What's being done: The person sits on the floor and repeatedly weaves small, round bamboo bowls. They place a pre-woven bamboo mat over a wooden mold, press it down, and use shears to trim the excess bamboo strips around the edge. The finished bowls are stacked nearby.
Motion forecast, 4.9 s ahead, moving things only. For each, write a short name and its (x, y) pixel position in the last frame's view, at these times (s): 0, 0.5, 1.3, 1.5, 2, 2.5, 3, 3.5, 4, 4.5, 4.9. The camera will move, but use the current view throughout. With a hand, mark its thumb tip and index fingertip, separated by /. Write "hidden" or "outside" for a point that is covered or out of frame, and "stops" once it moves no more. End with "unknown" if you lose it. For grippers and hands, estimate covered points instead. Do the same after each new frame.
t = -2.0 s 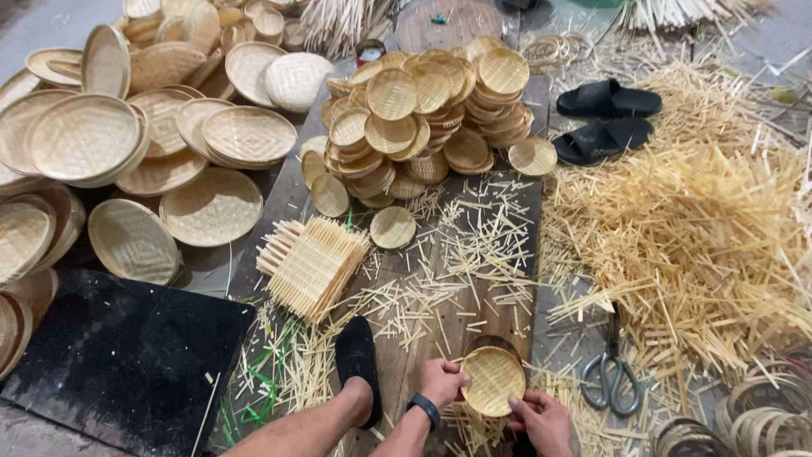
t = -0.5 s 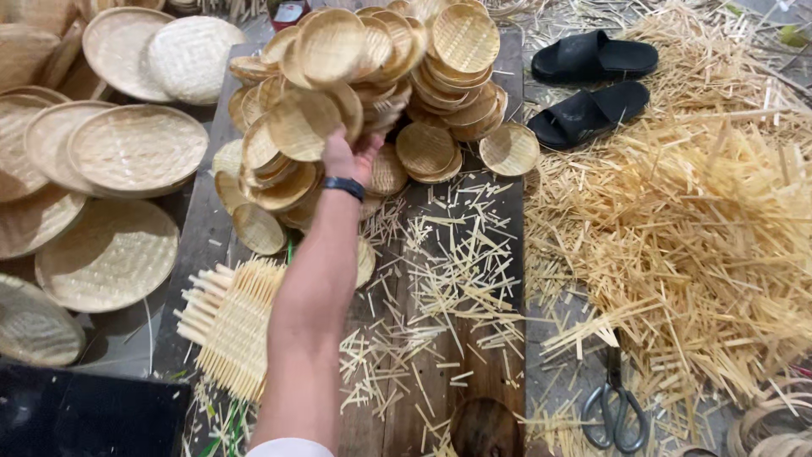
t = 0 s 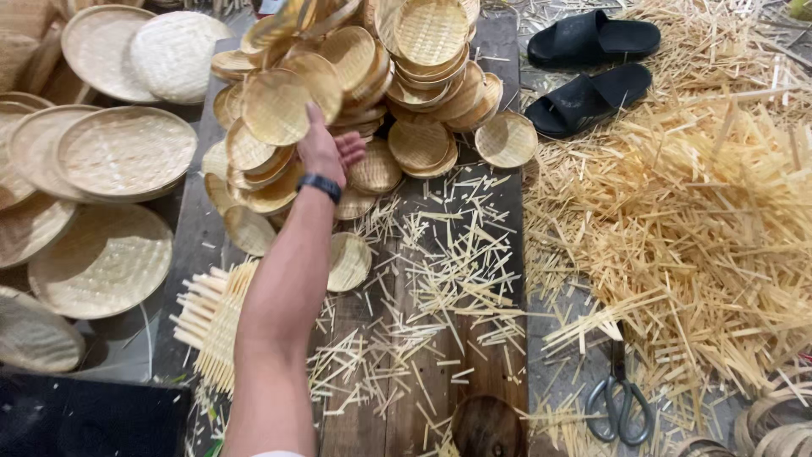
woven bamboo mat: (226, 330) (226, 330) (236, 313) (243, 305) (276, 362) (254, 385) (493, 421) (495, 417) (493, 412) (491, 415) (497, 441)
stack of woven bamboo mats: (218, 326) (218, 326) (231, 312) (238, 304) (275, 350) (295, 394) stops
left hand: (306, 103)/(324, 121) (292, 328)/(248, 301) (251, 320)/(239, 325) (252, 313)/(253, 308) (227, 384)/(212, 383) (196, 351)/(190, 350) (445, 382)/(427, 367) (450, 408)/(443, 392) (473, 442)/(485, 398) outside/(499, 430) outside/(544, 428)
right hand: (534, 424)/(527, 430) (548, 424)/(539, 424) (537, 427)/(529, 425) (540, 434)/(533, 432) (539, 436)/(531, 436) (543, 428)/(536, 431) (521, 426)/(537, 395) (519, 423)/(541, 397) (514, 416)/(540, 391) outside outside

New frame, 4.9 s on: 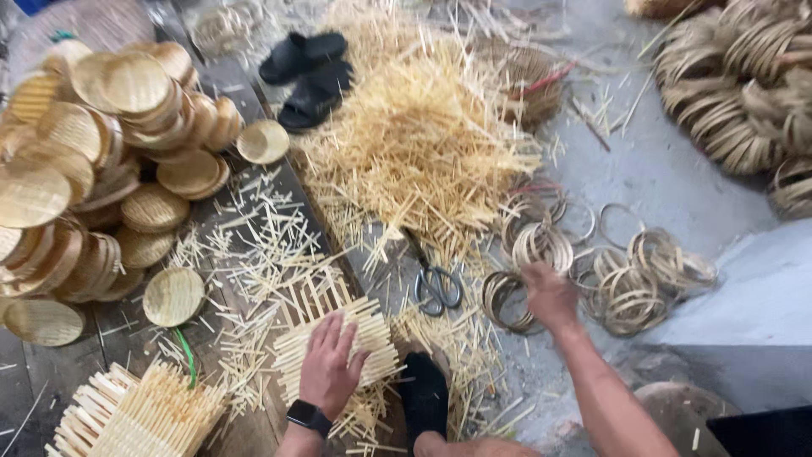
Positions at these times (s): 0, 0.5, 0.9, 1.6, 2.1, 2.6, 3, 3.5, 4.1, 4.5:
woven bamboo mat: (337, 347) (338, 318) stops
thin bamboo ring: hidden (401, 346) (375, 371) (344, 331) (334, 323) (333, 313) (343, 319) (344, 320) (349, 321) (349, 328)
left hand: (371, 346)/(358, 314) (319, 288)/(336, 308) (278, 284)/(314, 331) (299, 294)/(297, 315) (295, 292)/(300, 313) (295, 308)/(295, 318) (317, 329)/(314, 329) (319, 327)/(315, 330) (322, 329)/(317, 328) (322, 324)/(319, 322)
right hand: (527, 277)/(527, 269) (358, 302)/(356, 295) (321, 328)/(332, 323) (349, 274)/(356, 302) (348, 268)/(368, 296) (355, 295)/(362, 288) (362, 303)/(366, 296) (365, 304)/(369, 299) (372, 308)/(377, 301) (370, 308)/(371, 308)

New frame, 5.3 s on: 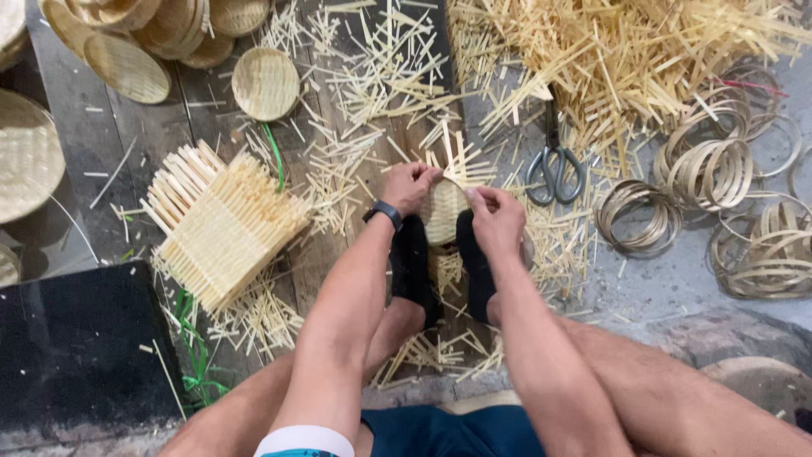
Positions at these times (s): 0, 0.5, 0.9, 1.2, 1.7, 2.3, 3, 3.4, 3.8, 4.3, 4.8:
woven bamboo mat: (444, 207) (443, 217) (453, 209) (451, 202) (447, 189) (444, 197) (440, 201) (439, 203) (439, 206) stops
round dark wooden mold: hidden hidden (469, 237) (449, 194) (445, 184) (439, 191) (442, 202) (443, 203) (439, 206) stops
large metal shears: (554, 160) (554, 160) (554, 160) (554, 160) (554, 175) (561, 243) (521, 222) (501, 220) (507, 210) (511, 205) (500, 213)
left hand: (438, 174)/(435, 178) (433, 173)/(429, 179) (442, 209)/(450, 210) (490, 249)/(505, 243) (503, 241)/(503, 226) (445, 210)/(436, 185) (437, 220)/(435, 196) (437, 223)/(439, 198) (505, 274)/(517, 263) (515, 297)/(531, 280) (451, 223)/(425, 195)
right hand: (470, 197)/(472, 206) (456, 193)/(465, 203) (610, 151)/(641, 152) (575, 190)/(584, 184) (546, 212)/(568, 188) (548, 258)/(567, 264) (522, 245)/(546, 226) (506, 237)/(530, 227) (517, 227)/(537, 208) (521, 224)/(542, 203) (506, 230)/(531, 213)

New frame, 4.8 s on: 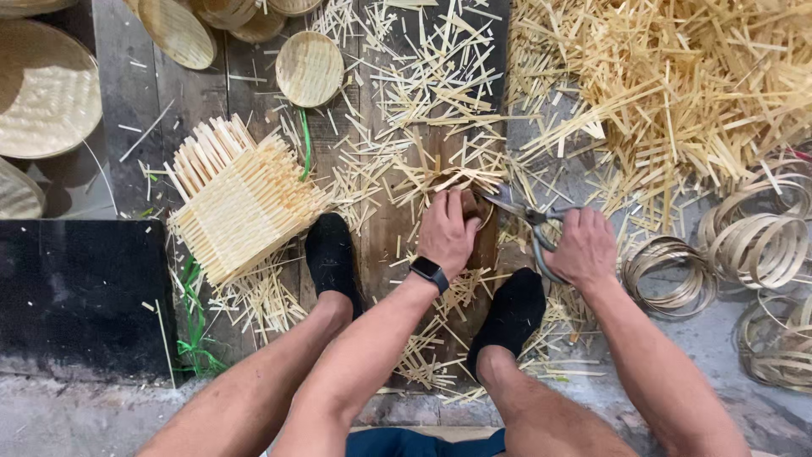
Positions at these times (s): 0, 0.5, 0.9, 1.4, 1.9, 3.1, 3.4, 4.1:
woven bamboo mat: (462, 203) (466, 205) (465, 207) (472, 209) (471, 211) (474, 218) (470, 216) (480, 223)
round dark wooden mold: (466, 206) (466, 206) (468, 208) (472, 209) (473, 213) (476, 218) (473, 216) (482, 229)
large metal shears: (533, 220) (531, 214) (536, 215) (533, 221) (529, 213) (528, 208) (546, 207) (595, 196)
left hand: (478, 220)/(457, 186) (484, 227)/(477, 190) (469, 225)/(466, 194) (479, 228)/(485, 200) (472, 229)/(469, 196) (479, 234)/(488, 209) (467, 232)/(483, 211) (464, 206)/(464, 195)
right hand: (536, 238)/(567, 225) (541, 229)/(568, 224) (547, 233)/(576, 219) (539, 230)/(567, 216) (548, 227)/(566, 217) (539, 228)/(568, 216) (547, 226)/(579, 210) (523, 226)/(528, 205)

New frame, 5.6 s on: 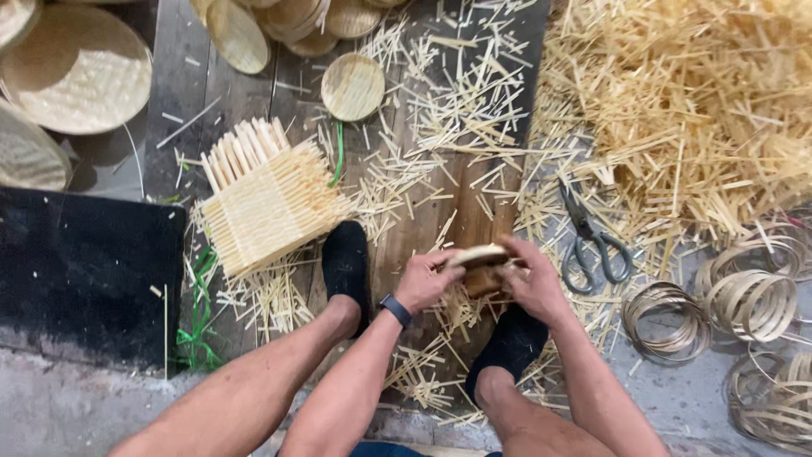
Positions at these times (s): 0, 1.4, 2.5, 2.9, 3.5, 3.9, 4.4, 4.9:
woven bamboo mat: (477, 255) (463, 275) hidden hidden hidden hidden hidden hidden
round dark wooden mold: (482, 273) (513, 269) (472, 233) (473, 230) hidden hidden hidden hidden
woven bamboo mat: hidden (269, 201) (269, 201) (267, 189) (481, 239) (474, 233) (474, 219) (464, 220)
left hand: (462, 270)/(464, 253) (467, 229)/(463, 236) (403, 207)/(397, 179) (287, 216)/(284, 203) (494, 290)/(501, 281) (436, 228)/(430, 213) (431, 221)/(421, 211) (422, 214)/(371, 181)
right hand: (499, 272)/(500, 248) (537, 267)/(514, 266) (492, 243)/(487, 238) (503, 250)/(495, 255) (509, 246)/(508, 239) (499, 241)/(503, 232) (501, 231)/(511, 226) (759, 333)/(791, 327)

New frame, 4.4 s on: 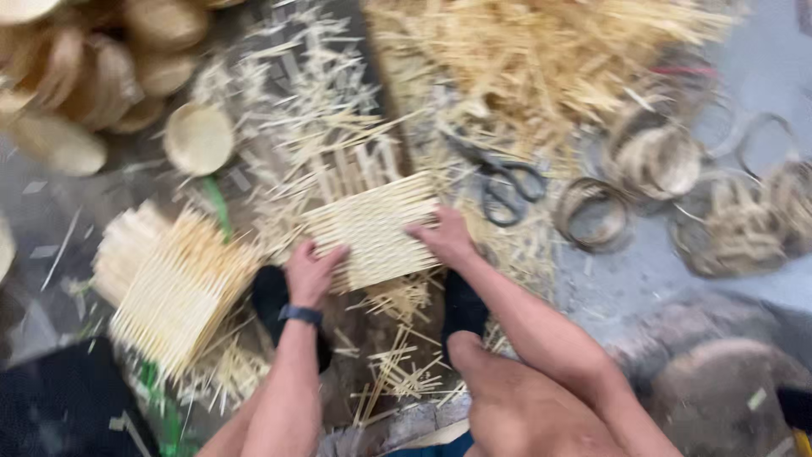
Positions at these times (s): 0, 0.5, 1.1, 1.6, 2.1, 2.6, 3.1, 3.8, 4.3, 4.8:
woven bamboo mat: (377, 228) (373, 231) (388, 315) stops
thin bamboo ring: hidden hidden (512, 186) (438, 364) (369, 240) (385, 263) (381, 211) (386, 208) (389, 214) (391, 221)
left hand: (344, 247)/(333, 242) (330, 246)/(269, 238) (491, 265)/(495, 232) (328, 212)/(388, 286) (306, 202)/(352, 242) (340, 198)/(334, 219) (344, 204)/(344, 202) (352, 209)/(349, 209) (357, 215)/(352, 213) (360, 223)/(353, 219)
right hand: (406, 227)/(416, 217) (660, 208)/(680, 191) (515, 238)/(511, 229) (389, 322)/(372, 316) (366, 222)/(371, 197) (413, 191)/(446, 229) (417, 192)/(424, 187) (411, 194)/(415, 184) (414, 200)/(419, 191) (416, 207)/(423, 197)

